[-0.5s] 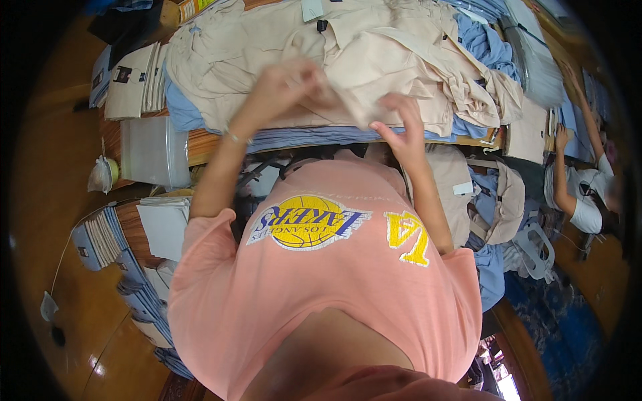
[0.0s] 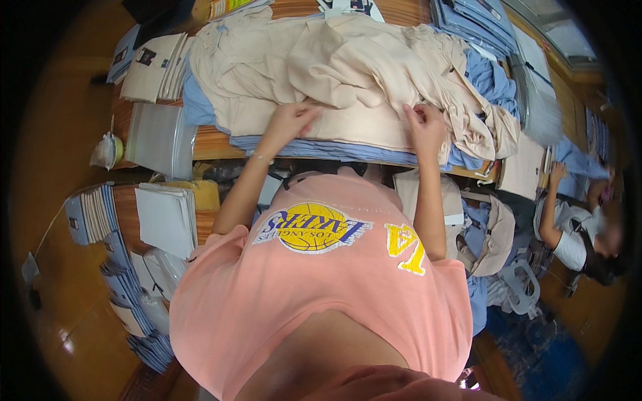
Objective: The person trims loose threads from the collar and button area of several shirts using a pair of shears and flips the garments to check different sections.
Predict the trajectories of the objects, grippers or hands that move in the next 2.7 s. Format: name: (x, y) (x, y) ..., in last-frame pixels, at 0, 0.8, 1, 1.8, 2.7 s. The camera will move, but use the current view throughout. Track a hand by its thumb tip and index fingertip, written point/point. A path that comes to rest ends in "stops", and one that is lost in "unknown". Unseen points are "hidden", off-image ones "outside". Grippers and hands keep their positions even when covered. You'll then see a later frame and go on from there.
beige button-up shirt: (353, 82) (373, 108) (403, 249) (467, 267) (428, 246)
left hand: (319, 110)/(313, 119) (220, 51)/(236, 44) (225, 39)/(257, 21) (463, 179)/(467, 177) (318, 138)/(319, 129)
right hand: (411, 108)/(419, 111) (527, 218)/(524, 197) (504, 344)/(514, 327) (458, 318)/(455, 315) (446, 165)/(448, 155)

